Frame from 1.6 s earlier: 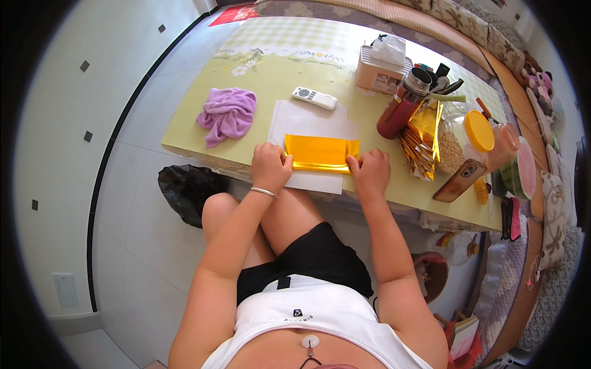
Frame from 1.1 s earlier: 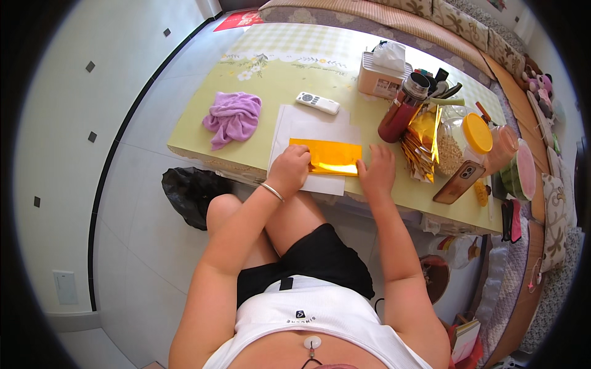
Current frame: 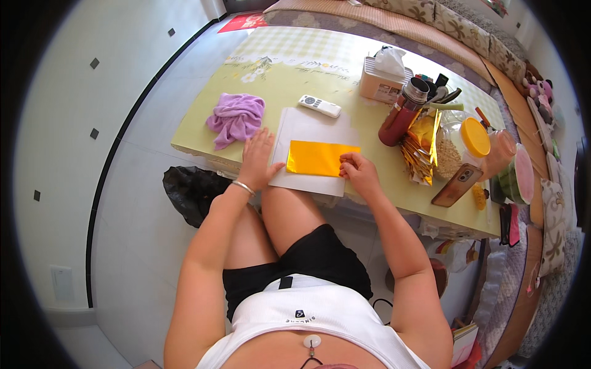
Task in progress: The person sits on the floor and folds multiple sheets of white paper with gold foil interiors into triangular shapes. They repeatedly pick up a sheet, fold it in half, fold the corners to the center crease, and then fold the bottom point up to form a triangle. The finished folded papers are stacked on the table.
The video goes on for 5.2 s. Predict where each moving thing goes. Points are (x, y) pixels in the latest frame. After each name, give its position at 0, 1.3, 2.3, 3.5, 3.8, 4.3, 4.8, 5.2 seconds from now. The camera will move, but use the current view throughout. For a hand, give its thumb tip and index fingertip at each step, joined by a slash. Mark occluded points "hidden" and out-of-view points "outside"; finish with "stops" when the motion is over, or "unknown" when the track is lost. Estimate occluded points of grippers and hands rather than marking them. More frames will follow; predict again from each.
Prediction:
gold foil paper sheet with white back: (322, 159) (308, 146) (317, 153) (322, 170) (325, 171) (322, 167) (320, 154) (317, 158)
left hand: (284, 163)/(273, 132) (277, 144)/(280, 126) (285, 154)/(285, 155) (300, 177)/(291, 172) (301, 182)/(294, 174) (291, 173)/(284, 161) (290, 154)/(289, 154) (287, 164)/(281, 165)
right hand: (344, 162)/(341, 159) (335, 145)/(340, 132) (347, 138)/(348, 143) (353, 160)/(358, 165) (355, 160)/(361, 165) (354, 155)/(358, 162) (350, 147)/(352, 153) (351, 152)/(356, 157)

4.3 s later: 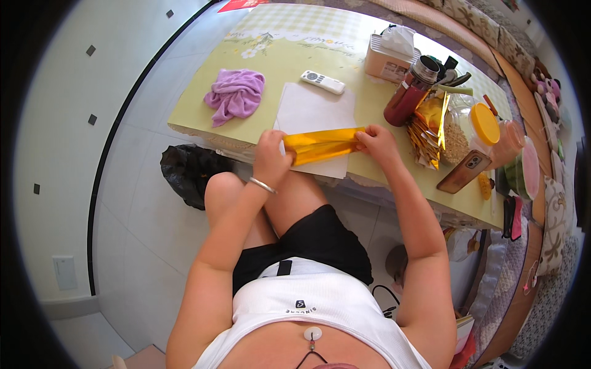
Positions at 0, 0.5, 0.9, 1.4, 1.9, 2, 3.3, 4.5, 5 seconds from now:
gold foil paper sheet with white back: (323, 145) (321, 131) (318, 135) (321, 140) (321, 140) (321, 140) (321, 141) (335, 127) (321, 148)
left hand: (290, 151)/(284, 138) (290, 130)/(289, 131) (286, 141)/(280, 142) (291, 150)/(282, 150) (291, 146)/(280, 149) (291, 146)/(281, 150) (297, 154)/(297, 148) (319, 145)/(321, 137) (306, 160)/(301, 156)
right hand: (357, 134)/(361, 141) (353, 125)/(355, 131) (354, 130)/(358, 135) (354, 131)/(359, 133) (354, 135)/(360, 135) (354, 135)/(360, 135) (357, 145)/(349, 131) (342, 180)/(336, 162) (343, 150)/(343, 147)

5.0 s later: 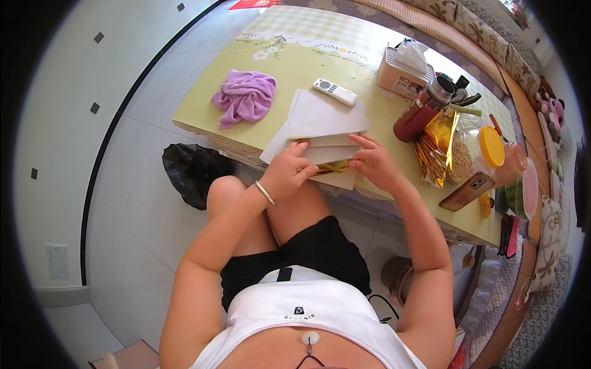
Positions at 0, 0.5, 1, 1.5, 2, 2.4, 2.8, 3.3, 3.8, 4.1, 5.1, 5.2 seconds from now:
gold foil paper sheet with white back: (330, 159) (325, 145) (324, 144) (325, 145) (324, 145) (325, 145) (324, 147) (323, 137) (316, 134) (316, 133) (312, 142) (310, 143)
left hand: (314, 170)/(309, 166) (303, 144)/(295, 138) (336, 182)/(329, 147) (334, 187)/(333, 150) (329, 191)/(328, 149) (329, 192)/(329, 149) (310, 183)/(310, 145) (328, 165)/(324, 160) (332, 159)/(326, 157) (326, 149)/(319, 153) (290, 159)/(297, 148) (287, 162)/(296, 151)
right hand: (351, 163)/(351, 159) (347, 140)/(355, 141) (351, 138)/(356, 143) (353, 144)/(363, 126) (336, 176)/(344, 143) (331, 178)/(348, 143) (342, 175)/(350, 146) (350, 165)/(351, 161) (346, 153)/(351, 150) (343, 147)/(347, 132) (329, 186)/(320, 155) (331, 187)/(320, 159)

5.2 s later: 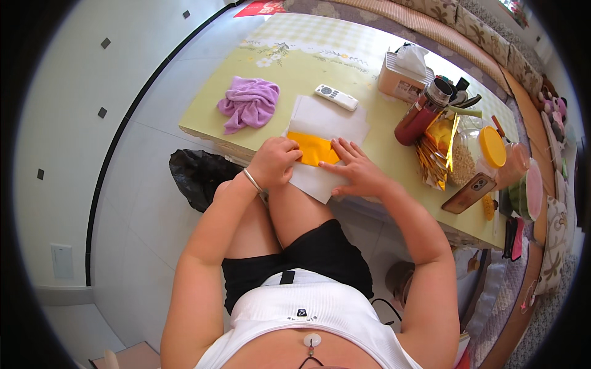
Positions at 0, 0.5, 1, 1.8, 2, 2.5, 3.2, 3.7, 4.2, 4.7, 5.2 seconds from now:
gold foil paper sheet with white back: (313, 148) (321, 152) (322, 151) (324, 149) (322, 151) (330, 155) (331, 155) (332, 178) (322, 160) (313, 169) (351, 174)
left hand: (290, 166)/(299, 156) (304, 165)/(308, 156) (305, 153)/(304, 140) (309, 162)/(313, 151) (313, 169)/(313, 164) (316, 155)/(307, 141) (310, 175)/(307, 157) (305, 178)/(307, 172) (287, 165)/(287, 162) (280, 177)/(279, 168) (315, 192)/(317, 180)
right hand: (333, 191)/(322, 163) (329, 170)/(336, 167) (329, 163)/(336, 165) (328, 163)/(322, 148) (332, 160)/(328, 145) (343, 135)/(329, 119) (351, 161)/(349, 134) (359, 184)/(357, 162) (357, 165)/(359, 158) (353, 172)/(348, 168) (390, 166)/(388, 163)

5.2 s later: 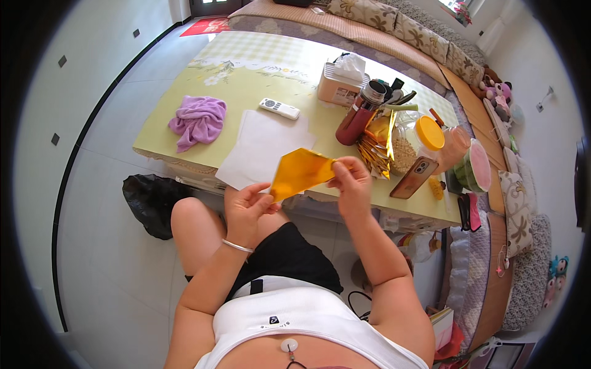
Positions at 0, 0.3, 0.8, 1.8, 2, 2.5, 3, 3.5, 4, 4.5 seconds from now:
gold foil paper sheet with white back: (301, 173) (386, 133) (377, 133) stops
gold foil paper sheet with white back: (260, 152) (260, 152) (260, 152) (260, 152) (260, 152) (265, 155) (276, 156) (280, 156) stops
left hand: (270, 196)/(269, 186) (268, 203)/(270, 195) (255, 208)/(257, 203) (248, 207)/(248, 201) (236, 203)/(243, 184) (221, 194)/(236, 163) (247, 163)/(241, 167) (252, 162)/(242, 169) (256, 154)/(248, 148) (284, 195)/(283, 164)
right hand: (336, 163)/(334, 161) (405, 109)/(408, 107) (379, 109)/(383, 93) (390, 129)/(390, 122) (381, 127)/(378, 118) (291, 195)/(277, 183) (305, 160)/(309, 162) (310, 159)/(316, 163) (311, 160)/(317, 163) (314, 163)/(320, 161)

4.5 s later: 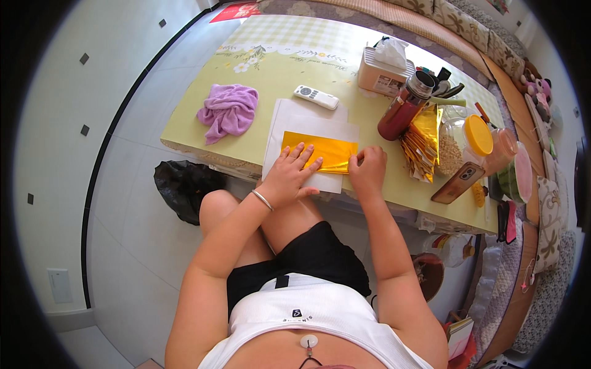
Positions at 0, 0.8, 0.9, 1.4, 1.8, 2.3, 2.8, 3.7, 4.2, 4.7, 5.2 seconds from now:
gold foil paper sheet with white back: (319, 153) (319, 155) (318, 154) (309, 145) (308, 144) (311, 143) (309, 142) (309, 144) (310, 150) stops
left hand: (319, 191)/(320, 158) (288, 176)/(283, 147) (281, 148)/(279, 132) (276, 140)/(276, 135) (271, 131)/(275, 131) (275, 137)/(274, 130) (276, 136)/(277, 115) (280, 133)/(280, 137) (280, 151)/(272, 149) (281, 155)/(272, 150) (295, 158)/(303, 147)
right hand: (353, 158)/(359, 155) (340, 189)/(350, 164) (342, 173)/(346, 161) (335, 151)/(342, 141) (336, 147)/(346, 133) (344, 136)/(339, 138) (343, 137)/(336, 137) (343, 135)/(341, 139) (341, 150)/(348, 155) (340, 154)/(346, 152) (305, 183)/(308, 151)

